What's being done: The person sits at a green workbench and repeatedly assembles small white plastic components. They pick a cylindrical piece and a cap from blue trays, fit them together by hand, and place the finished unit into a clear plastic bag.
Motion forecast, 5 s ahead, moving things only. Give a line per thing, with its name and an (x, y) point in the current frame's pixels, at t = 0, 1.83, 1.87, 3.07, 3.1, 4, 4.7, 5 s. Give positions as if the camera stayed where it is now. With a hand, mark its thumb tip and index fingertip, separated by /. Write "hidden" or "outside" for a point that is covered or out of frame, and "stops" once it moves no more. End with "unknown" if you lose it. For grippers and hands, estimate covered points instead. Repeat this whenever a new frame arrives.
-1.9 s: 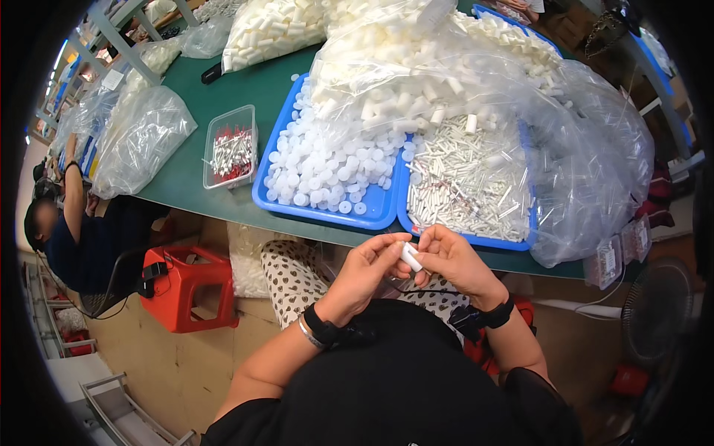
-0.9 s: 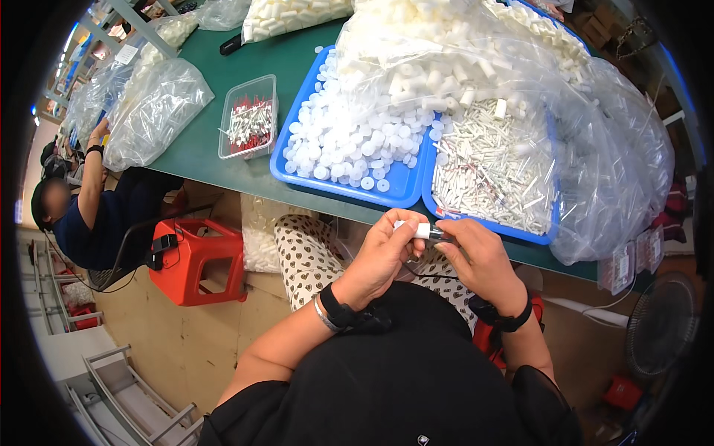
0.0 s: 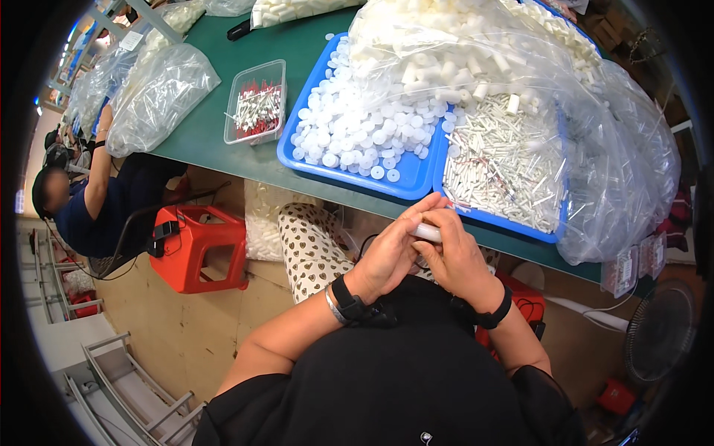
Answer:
white plastic cylinder: (427, 232) (412, 246) (411, 248) hidden hidden hidden hidden hidden
left hand: (418, 215)/(438, 197) (394, 219)/(426, 219) (397, 222)/(427, 223) (399, 226)/(412, 230) (400, 220)/(411, 220) (382, 175)/(396, 169) (417, 184)/(432, 184) (415, 180)/(431, 180)
right hand: (422, 241)/(428, 219) (420, 232)/(403, 255) (417, 234)/(401, 256) (428, 251)/(428, 239) (434, 248)/(434, 235) (498, 155)/(502, 151) (486, 158)/(489, 157) (486, 152)/(491, 147)

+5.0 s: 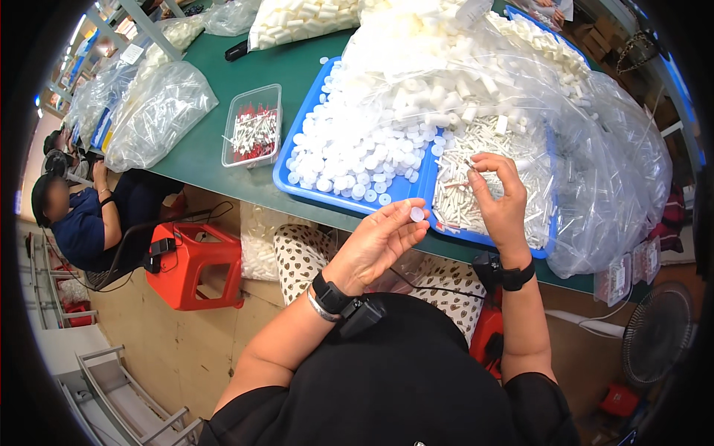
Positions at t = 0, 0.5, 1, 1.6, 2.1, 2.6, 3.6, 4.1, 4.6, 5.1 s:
left hand: (405, 204)/(421, 203) (402, 203)/(421, 202) (400, 205)/(417, 202) (406, 210)/(418, 204) (410, 214)/(419, 207) (415, 221)/(430, 218) (403, 221)/(417, 218) (402, 221)/(416, 215) (396, 217)/(406, 206) (397, 216)/(407, 208)
right hand: (474, 175)/(478, 170) (455, 224)/(459, 220) (459, 225)/(461, 223) (460, 226)/(463, 221) (457, 231)/(460, 229) (438, 234)/(439, 230) (439, 224)/(442, 221) (460, 203)/(464, 205) (452, 234)/(455, 230) (450, 235)/(452, 230)

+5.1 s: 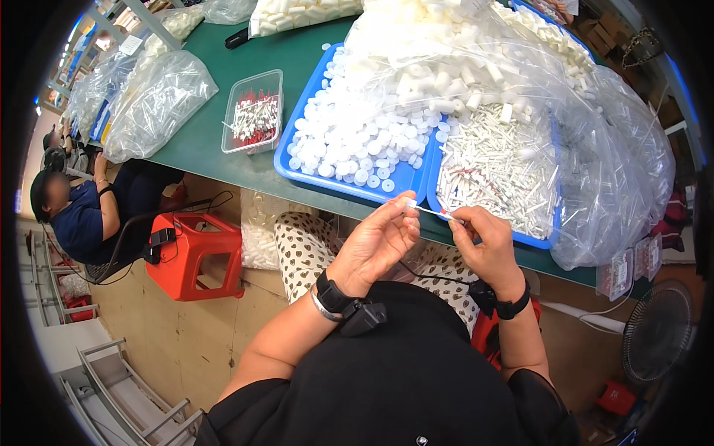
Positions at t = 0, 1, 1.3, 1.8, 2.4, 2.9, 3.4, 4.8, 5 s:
translucent round cap: (409, 203) (434, 234) (424, 229) (415, 209) (403, 197) (427, 221) (423, 225) hidden hidden
thin white plastic pin: (432, 212) hidden hidden (430, 224) (422, 213) (436, 242) (435, 244) hidden hidden
white plastic cylinder: hidden hidden hidden hidden (453, 161) (444, 228) (430, 240) (413, 221) (413, 222)
left hand: (400, 202)/(411, 194) (433, 246)/(434, 225) (428, 237)/(427, 221) (407, 206)/(421, 201) (390, 191)/(411, 186) (420, 216)/(432, 214) (418, 219)/(430, 220) (405, 206)/(417, 213) (407, 209)/(416, 212)
right hand: (455, 222)/(457, 217) (436, 237)/(432, 235) (431, 238)/(427, 234) (459, 119)/(458, 109) (457, 170)/(461, 160) (451, 223)/(436, 216) (434, 241)/(431, 233) (441, 240)/(444, 219) (432, 238)/(438, 220)

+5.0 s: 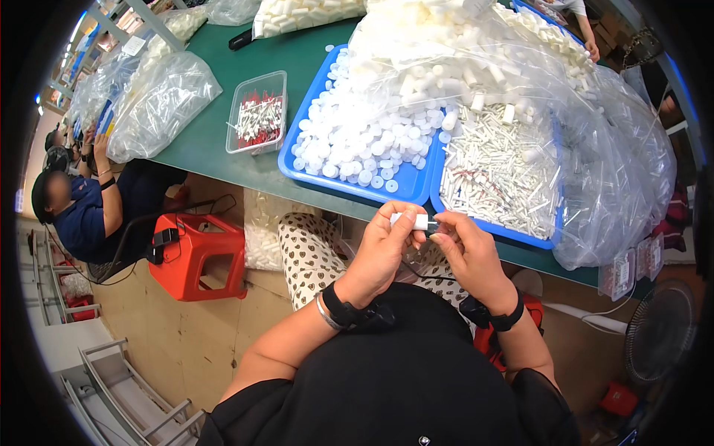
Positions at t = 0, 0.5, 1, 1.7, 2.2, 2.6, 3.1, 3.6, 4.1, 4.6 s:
white plastic cylinder: (417, 222) (423, 242) (423, 233) (418, 240) (414, 238) (410, 244) (408, 252) (404, 245) (411, 258) hidden
left hand: (411, 209)/(420, 212) (438, 249)/(444, 213) (408, 216)/(435, 204) (407, 218)/(431, 209) (392, 215)/(425, 208) (386, 219)/(420, 214) (391, 226)/(421, 224) (383, 222)/(415, 219) (397, 245)/(419, 259) (396, 215)/(398, 202)
right hand: (436, 238)/(442, 220) (431, 250)/(428, 237) (420, 240)/(426, 223) (413, 248)/(419, 231) (408, 245)/(411, 233) (420, 232)/(400, 249) (416, 241)/(399, 259) (403, 251)/(401, 246) (404, 262)/(404, 256) (459, 211)/(460, 206)

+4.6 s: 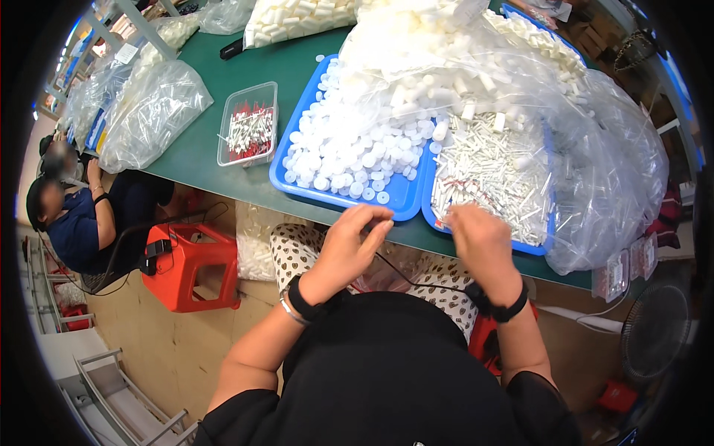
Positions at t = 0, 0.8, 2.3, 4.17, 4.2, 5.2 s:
translucent round cap: hidden hidden (412, 219) (406, 224) (406, 223) (402, 205)
thin white plastic pin: hidden hidden (438, 229) (423, 241) (423, 240) (425, 216)
left hand: (388, 227)/(389, 214) (395, 196)/(400, 190) (399, 209)/(416, 210) (396, 216)/(410, 221) (396, 216)/(410, 220) (392, 198)/(406, 193)
right hand: (450, 221)/(452, 216) (488, 187)/(488, 177) (447, 236)/(450, 229) (463, 209)/(470, 212) (463, 209)/(470, 211) (451, 229)/(456, 224)

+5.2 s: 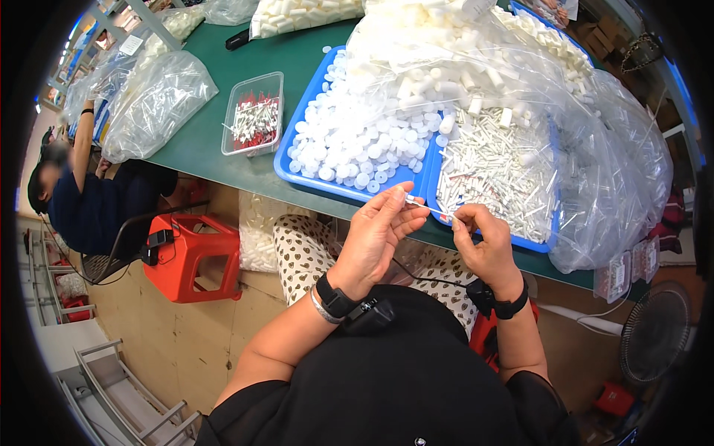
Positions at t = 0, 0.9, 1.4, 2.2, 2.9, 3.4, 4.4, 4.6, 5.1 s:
translucent round cap: (406, 197) (424, 210) (407, 206) (431, 229) hidden hidden hidden hidden hidden
thin white plastic pin: (430, 209) (434, 216) (421, 219) (440, 247) hidden hidden hidden hidden hidden
white plastic cylinder: (447, 124) (447, 124) (449, 163) (449, 233) (433, 247) (427, 241) (417, 233) (416, 246) (421, 239)
left hand: (397, 190)/(411, 185) (418, 211)/(427, 195) (396, 197)/(415, 197) (427, 222)/(440, 221) (420, 229)/(433, 227) (424, 234)/(423, 233) (418, 229)/(420, 223) (432, 256)/(442, 225) (407, 226)/(430, 213)
right hand: (455, 223)/(460, 217) (443, 209)/(435, 225) (459, 132)/(450, 120) (456, 222)/(442, 227) (441, 242)/(439, 239) (546, 186)/(559, 180) (437, 247)/(439, 228) (427, 255)/(422, 238) (419, 247)/(425, 229)

